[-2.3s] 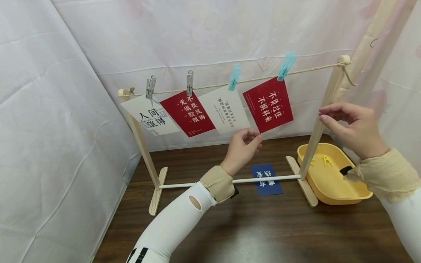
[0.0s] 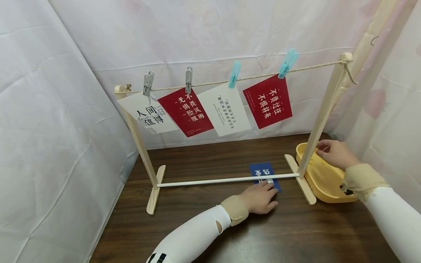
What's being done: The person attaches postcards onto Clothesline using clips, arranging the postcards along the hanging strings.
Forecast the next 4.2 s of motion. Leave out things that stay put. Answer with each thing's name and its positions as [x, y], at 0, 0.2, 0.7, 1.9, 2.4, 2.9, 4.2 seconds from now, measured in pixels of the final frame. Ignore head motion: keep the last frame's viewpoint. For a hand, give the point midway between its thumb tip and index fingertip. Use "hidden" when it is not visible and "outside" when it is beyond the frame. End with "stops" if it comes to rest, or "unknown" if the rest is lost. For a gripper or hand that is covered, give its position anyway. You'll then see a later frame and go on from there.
blue postcard with white characters: [265, 178] [265, 177] [262, 181] [255, 206] [252, 206] [246, 207] [244, 182]
left hand: [278, 199] [279, 200] [274, 206] [246, 201] [239, 203] [234, 204] [239, 174]

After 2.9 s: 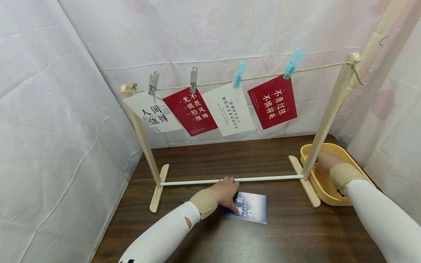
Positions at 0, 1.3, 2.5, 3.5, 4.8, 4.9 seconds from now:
blue postcard with white characters: [249, 207] [248, 182] [262, 171] [270, 157] [283, 137] [284, 136]
yellow plastic clip: hidden [325, 152] [328, 139] [334, 136] [339, 122] [338, 120]
left hand: [237, 204] [242, 174] [254, 167] [260, 151] [274, 129] [275, 127]
right hand: [317, 166] [324, 152] [328, 140] [336, 136] [345, 122] [345, 120]

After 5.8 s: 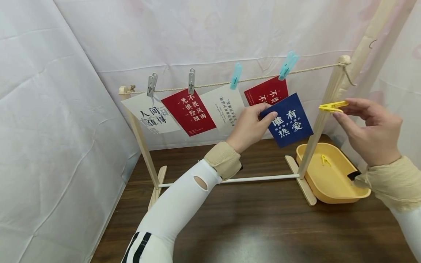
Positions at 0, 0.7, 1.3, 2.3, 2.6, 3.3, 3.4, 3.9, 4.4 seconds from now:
blue postcard with white characters: [287, 121] [295, 110] [304, 103] [314, 97] [314, 97] [315, 97] [315, 97] [319, 100] [316, 97]
yellow plastic clip: [333, 107] [337, 90] [344, 77] [346, 57] [341, 58] [341, 57] stops
left hand: [277, 111] [285, 98] [295, 92] [307, 85] [308, 85] [308, 85] [308, 89] [305, 103] [299, 113]
right hand: [341, 105] [346, 85] [352, 70] [357, 44] [352, 44] [350, 41] [351, 41] [357, 46] [346, 76]

